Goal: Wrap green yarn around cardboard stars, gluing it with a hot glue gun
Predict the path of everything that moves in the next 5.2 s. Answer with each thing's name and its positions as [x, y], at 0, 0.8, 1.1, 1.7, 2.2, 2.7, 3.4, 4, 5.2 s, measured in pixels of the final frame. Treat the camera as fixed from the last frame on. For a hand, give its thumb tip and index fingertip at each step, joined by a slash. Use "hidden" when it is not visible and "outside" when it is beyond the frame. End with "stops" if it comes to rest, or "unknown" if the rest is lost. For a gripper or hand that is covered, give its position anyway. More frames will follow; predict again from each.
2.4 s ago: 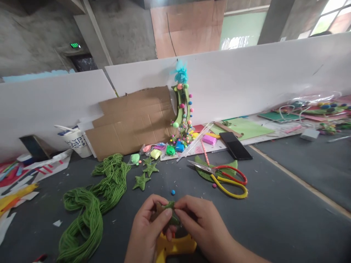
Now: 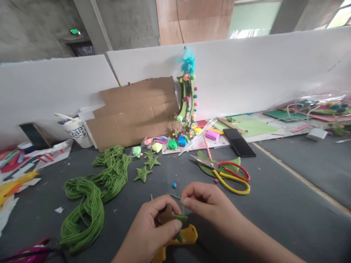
cardboard star partly wrapped in green yarn: [172, 219] [166, 204] [170, 216] [170, 205] [165, 205] [169, 214] [169, 208] [166, 204] [166, 203]
left hand: [181, 223]/[178, 222] [174, 204]/[173, 205] [177, 218]/[180, 222] [178, 205]/[174, 203] [174, 204]/[171, 207] [174, 217]/[175, 220] [178, 207]/[174, 208] [174, 204]/[174, 207] [174, 203]/[170, 204]
right hand: [183, 202]/[185, 206] [185, 210]/[183, 223] [186, 210]/[187, 220] [178, 205]/[181, 206] [181, 210]/[181, 218] [186, 212]/[189, 222] [182, 208]/[179, 211] [183, 209]/[181, 217] [183, 211]/[180, 220]

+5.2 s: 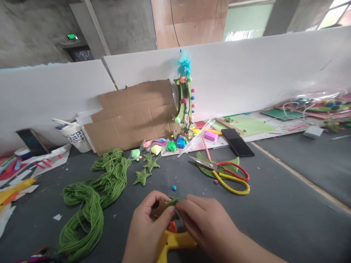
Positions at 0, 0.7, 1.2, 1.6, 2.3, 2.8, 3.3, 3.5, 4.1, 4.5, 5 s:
cardboard star partly wrapped in green yarn: [166, 207] [172, 224] [169, 210] [167, 208] [170, 210] [172, 214] [166, 205] [164, 202] [175, 220] [169, 206] [164, 202]
left hand: [174, 206]/[170, 207] [177, 231]/[176, 227] [177, 211]/[172, 211] [176, 208]/[170, 208] [177, 214]/[178, 217] [180, 219]/[173, 217] [174, 204]/[168, 202] [172, 204]/[167, 202] [183, 226]/[178, 221] [174, 207]/[169, 207] [171, 205]/[167, 205]
right hand: [183, 214]/[181, 223] [184, 213]/[182, 219] [177, 207]/[178, 210] [179, 210]/[179, 216] [183, 211]/[185, 220] [180, 207]/[180, 209] [180, 210]/[177, 215] [182, 210]/[177, 216] [182, 210]/[182, 213] [180, 208]/[178, 214] [182, 211]/[180, 221]

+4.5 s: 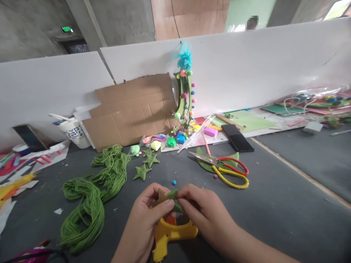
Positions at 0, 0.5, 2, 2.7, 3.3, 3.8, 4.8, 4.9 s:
cardboard star partly wrapped in green yarn: [168, 199] [164, 196] [168, 199] [176, 214] [175, 211] [173, 201] stops
left hand: [174, 200]/[169, 200] [171, 199]/[166, 198] [174, 201]/[169, 200] [183, 224]/[179, 220] [183, 215]/[180, 215] [178, 205]/[175, 203] [174, 202]/[174, 196] [175, 203]/[174, 198]
right hand: [180, 201]/[178, 207] [182, 204]/[180, 213] [183, 206]/[181, 216] [184, 208]/[183, 216] [181, 202]/[182, 205] [185, 199]/[184, 204] [184, 204]/[178, 205] [183, 207]/[177, 210]

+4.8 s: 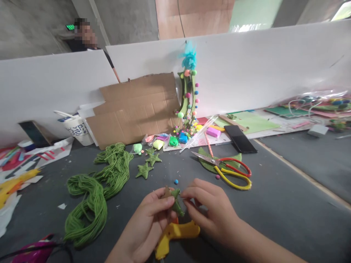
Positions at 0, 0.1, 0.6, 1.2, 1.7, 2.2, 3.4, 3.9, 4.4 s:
cardboard star partly wrapped in green yarn: [173, 200] [173, 200] [173, 198] [175, 209] [176, 203] [178, 196] [161, 189] [166, 188] [165, 188]
left hand: [177, 201]/[177, 195] [178, 201]/[177, 196] [178, 202]/[176, 199] [181, 214]/[189, 223] [177, 210]/[187, 217] [185, 202]/[178, 185] [169, 189]/[164, 191] [174, 192]/[169, 193] [174, 190]/[169, 191]
right hand: [187, 203]/[181, 204] [186, 206]/[180, 208] [179, 202]/[183, 205] [186, 205]/[190, 211] [184, 201]/[187, 203] [192, 192]/[193, 203] [180, 206]/[178, 211] [178, 204]/[178, 213] [176, 204]/[177, 212]

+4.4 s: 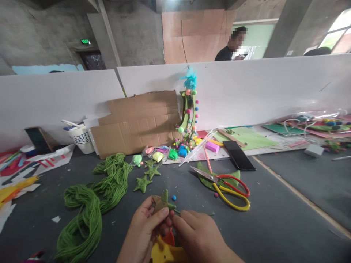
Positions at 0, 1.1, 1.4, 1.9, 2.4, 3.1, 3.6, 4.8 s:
cardboard star partly wrapped in green yarn: [164, 205] [149, 198] [155, 202] [156, 203] [157, 203] [156, 203] [155, 202] [146, 193]
yellow hot glue gun: [165, 252] [191, 220] [193, 225] [193, 227] [193, 228] [193, 227] [192, 228] [176, 246]
left hand: [172, 208]/[168, 209] [154, 199]/[152, 195] [158, 204]/[156, 198] [159, 205]/[156, 199] [158, 205]/[157, 201] [159, 205]/[156, 200] [157, 204]/[156, 199] [149, 195]/[146, 192]
right hand: [174, 223]/[175, 232] [180, 228]/[186, 232] [179, 229]/[189, 236] [180, 233]/[189, 239] [182, 233]/[189, 238] [183, 230]/[190, 238] [181, 231]/[189, 238] [176, 246]/[184, 245]

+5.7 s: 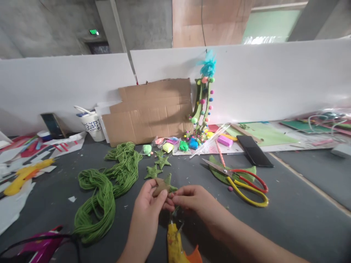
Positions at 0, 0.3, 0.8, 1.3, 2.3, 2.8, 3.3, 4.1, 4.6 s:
cardboard star partly wrapped in green yarn: [164, 187] [165, 189] [168, 190] [171, 193] [172, 196] [174, 195] [173, 196] stops
left hand: [171, 188]/[167, 183] [169, 190]/[167, 186] [172, 192]/[169, 186] [176, 195]/[174, 192] [176, 206]/[175, 198] [175, 194]/[176, 199] [178, 196]/[175, 203] [178, 205]/[175, 205] [177, 204]/[175, 208]
right hand: [172, 199]/[173, 203] [174, 201]/[179, 204] [177, 201]/[177, 210] [184, 191]/[183, 197] [180, 195]/[183, 199] [180, 191]/[184, 198] [185, 190]/[184, 196] [184, 195]/[186, 206] [183, 197]/[185, 208]

